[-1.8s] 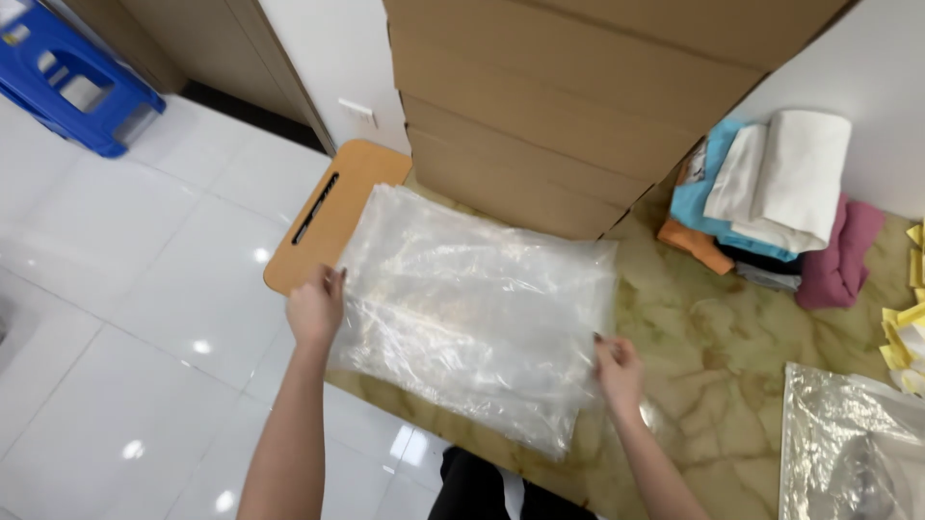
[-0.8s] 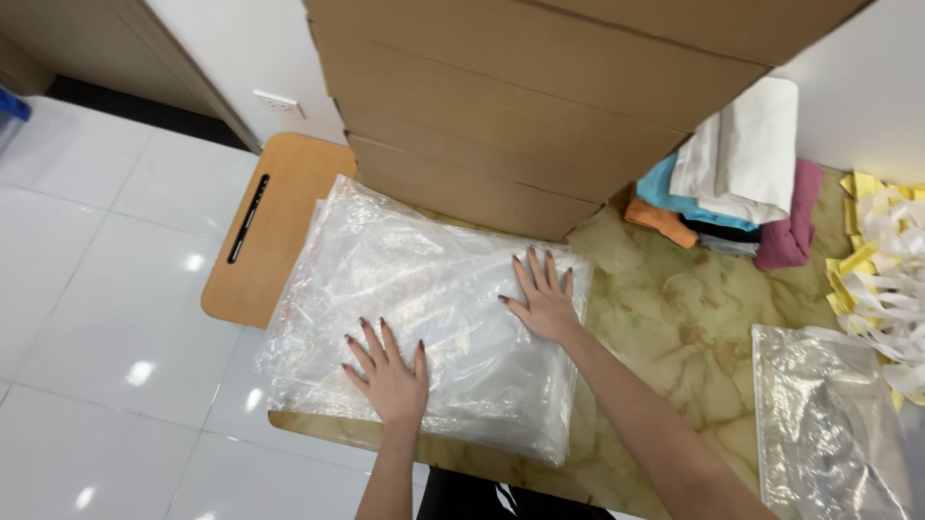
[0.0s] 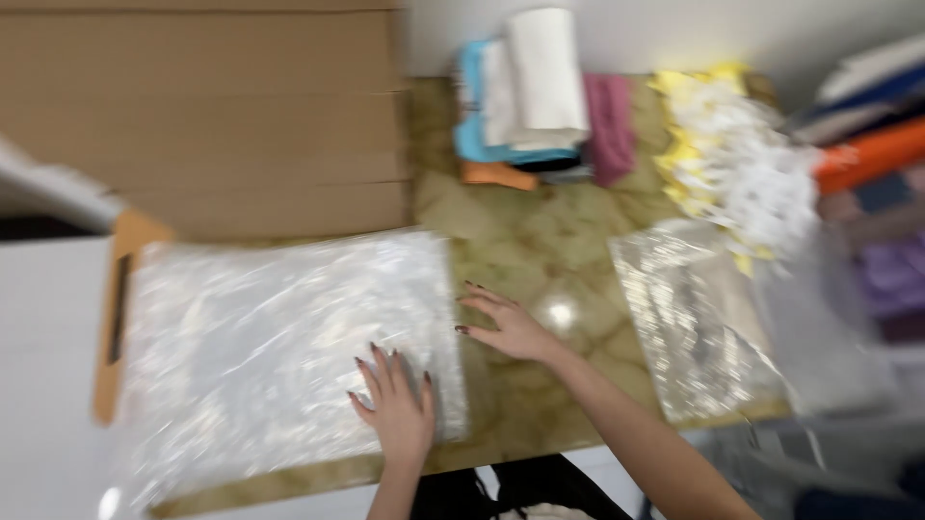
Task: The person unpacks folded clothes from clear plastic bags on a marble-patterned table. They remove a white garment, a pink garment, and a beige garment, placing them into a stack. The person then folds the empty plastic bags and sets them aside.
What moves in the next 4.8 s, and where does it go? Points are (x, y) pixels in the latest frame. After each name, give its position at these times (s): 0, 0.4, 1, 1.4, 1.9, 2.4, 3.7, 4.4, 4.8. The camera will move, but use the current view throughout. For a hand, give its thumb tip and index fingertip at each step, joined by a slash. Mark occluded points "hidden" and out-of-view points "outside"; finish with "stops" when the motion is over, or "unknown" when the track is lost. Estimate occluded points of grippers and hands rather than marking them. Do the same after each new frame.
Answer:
clear plastic zip bag: (697, 321) (697, 321) (697, 323) (701, 321) (631, 317) (537, 339) (555, 328) (573, 327) (579, 328)
rolled beige garment: (731, 306) (731, 306) (732, 310) (733, 306) (705, 303) (614, 321) (611, 308) (624, 308) (630, 308)
left hand: (426, 379)/(396, 352) (581, 361)/(563, 332) (656, 344)/(631, 344) (663, 332)/(663, 331) (555, 326)/(562, 336) (442, 344)/(448, 373) (450, 359)/(453, 378) (451, 354)/(448, 381) (462, 357)/(461, 382)
right hand: (465, 331)/(460, 305) (713, 336)/(724, 318) (731, 341)/(769, 327) (727, 336)/(757, 325) (689, 331)/(700, 306) (640, 327)/(654, 306) (659, 293)/(655, 293) (672, 264)/(671, 276) (698, 315)/(701, 334)

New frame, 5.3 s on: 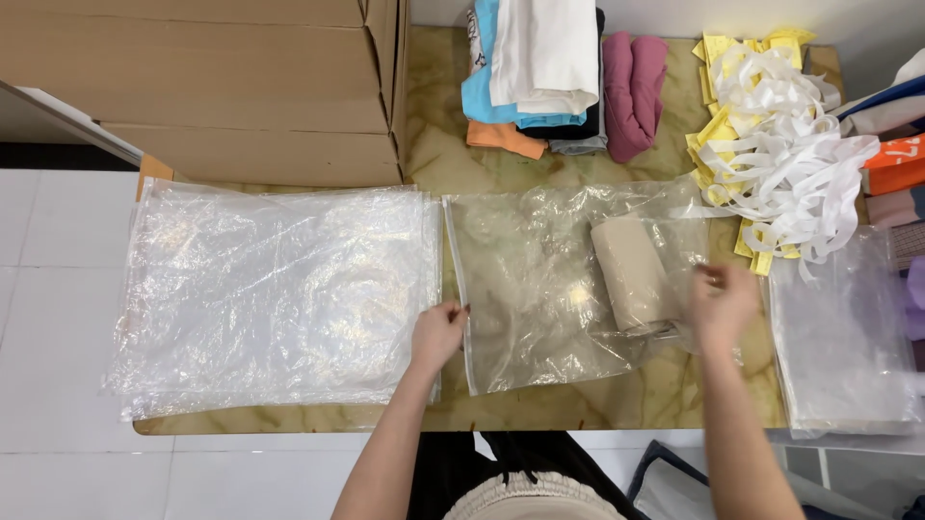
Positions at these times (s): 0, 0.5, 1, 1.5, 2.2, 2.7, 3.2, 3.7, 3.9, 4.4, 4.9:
left hand: (465, 309)/(465, 327) (474, 332)/(471, 337) (469, 249)/(459, 249) (475, 209)/(470, 212) (464, 328)/(464, 331) (462, 364)/(461, 369) (463, 381)/(461, 385) (486, 331)/(489, 340) stops
right hand: (706, 275)/(703, 272) (453, 191)/(452, 176) (474, 191)/(467, 194) (480, 195)/(477, 199) (506, 145)/(507, 146) (506, 148)/(506, 150) (507, 156)/(509, 158) (481, 249)/(492, 250) (476, 314)/(490, 316) (489, 316)/(489, 318) (488, 321)/(483, 322)

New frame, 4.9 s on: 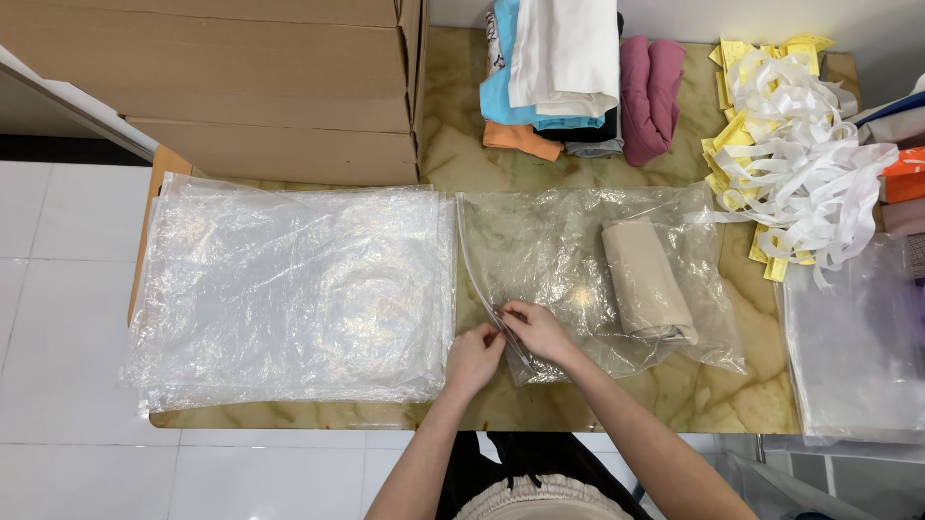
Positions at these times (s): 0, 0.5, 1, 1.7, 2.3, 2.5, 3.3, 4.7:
clear plastic zip bag: (597, 283) (599, 284) (599, 283) (575, 301) (566, 300) (568, 306) (597, 300) (597, 300)
rolled beige garment: (647, 279) (647, 279) (647, 279) (640, 277) (644, 282) (604, 286) (524, 276) (642, 70)
left hand: (504, 336)/(503, 341) (494, 345)/(478, 328) (525, 309)/(534, 307) (652, 271)/(611, 272) (665, 269)/(629, 265) (623, 270)/(584, 263) (528, 259)/(499, 245) (533, 261)/(517, 227)
right hand: (503, 322)/(497, 324) (497, 328)/(497, 327) (527, 332)/(538, 344) (706, 294)/(701, 280) (690, 286)/(688, 279) (677, 290)/(686, 278) (626, 270)/(627, 239) (661, 71)/(678, 55)

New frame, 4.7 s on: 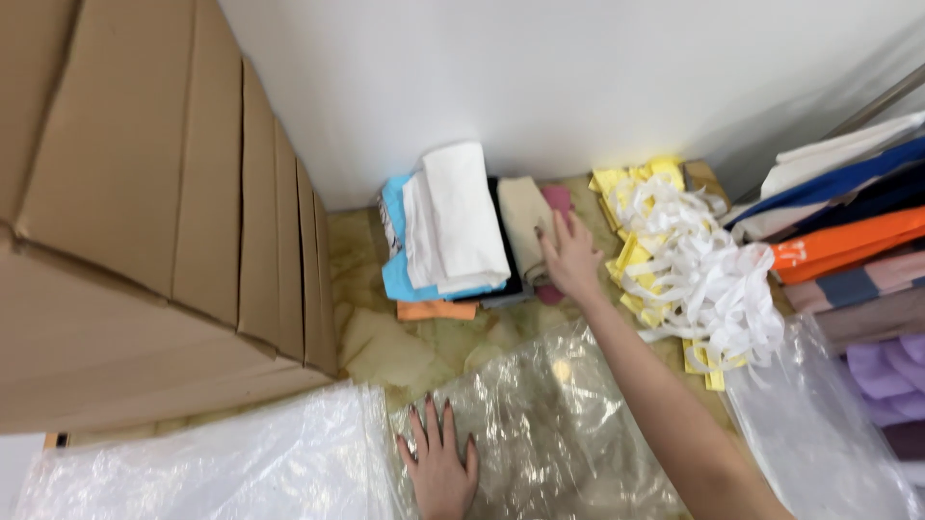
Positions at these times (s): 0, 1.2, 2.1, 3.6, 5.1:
clear plastic zip bag: (542, 433) (554, 451) (556, 482) outside outside
left hand: (472, 439)/(447, 404) outside outside (183, 488)/(170, 449) outside
right hand: (541, 232)/(553, 210) (630, 440)/(655, 407) (696, 434)/(700, 434) (235, 486)/(245, 435) outside/(346, 486)

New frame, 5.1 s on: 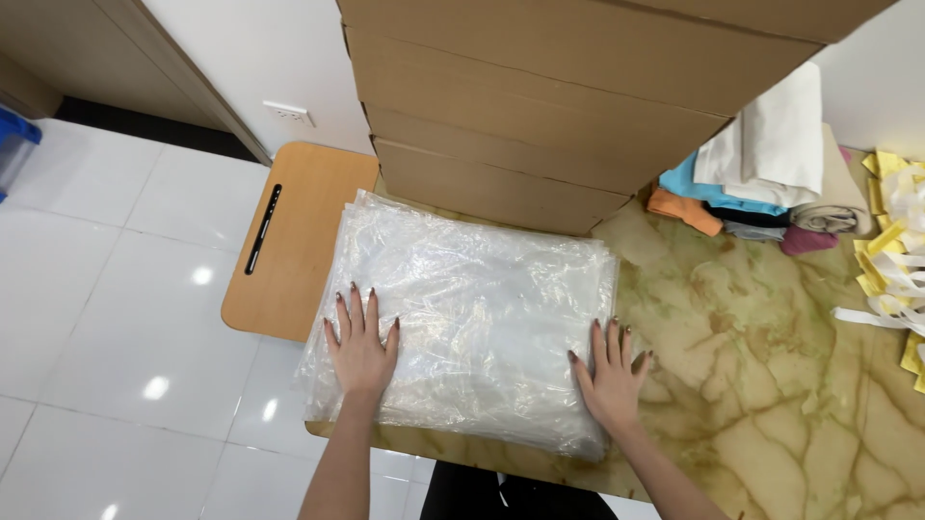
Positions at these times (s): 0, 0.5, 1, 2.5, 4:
stack of large clear plastic bags: (465, 325) (465, 325) (470, 323) (532, 336) (492, 308)
clear plastic zip bag: (465, 321) (465, 321) (470, 320) (532, 333) (493, 308)
left hand: (394, 323)/(373, 292) (397, 325)/(372, 295) (374, 330)/(331, 309) (465, 353)/(437, 315) (632, 385)/(627, 343)
right hand: (574, 357)/(597, 321) (556, 382)/(576, 337) (588, 360)/(613, 352) (668, 358)/(701, 345) (658, 398)/(681, 366)

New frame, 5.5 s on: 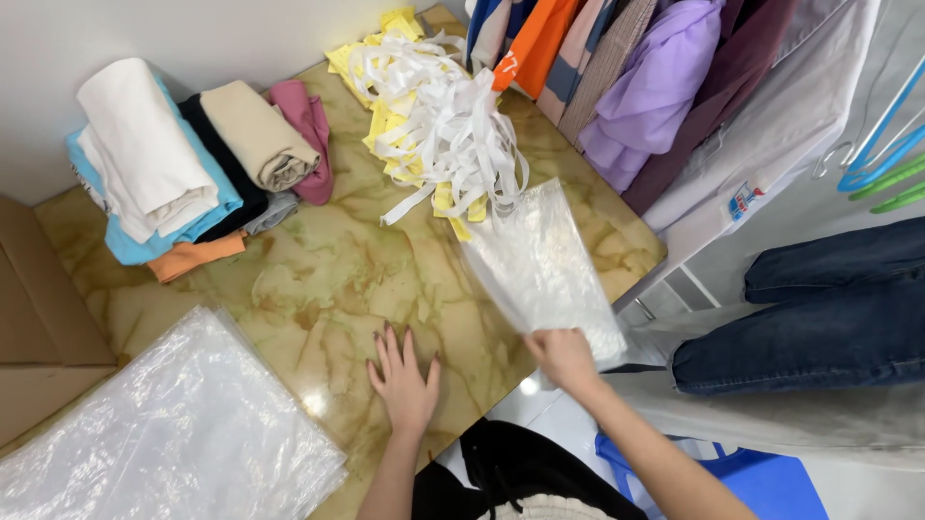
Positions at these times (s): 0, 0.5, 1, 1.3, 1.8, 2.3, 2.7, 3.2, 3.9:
stack of small clear plastic bags: (545, 277) (519, 302) (519, 301) (518, 300) (518, 300) (519, 302) (524, 305) (512, 327) (519, 338)
left hand: (436, 357)/(408, 331) (464, 361)/(463, 359) (484, 366)/(474, 366) (486, 376)/(467, 365) (496, 369)/(491, 370) (524, 367)/(516, 369) (540, 378)/(534, 380) (514, 332)/(500, 343) (481, 351)/(482, 359)
right hand: (527, 337)/(538, 356) (500, 361)/(504, 372) (509, 351)/(506, 358) (514, 349)/(510, 355) (517, 346)/(510, 353) (534, 337)/(527, 344) (521, 346)/(527, 347) (512, 364)/(510, 359) (474, 255)/(478, 249)

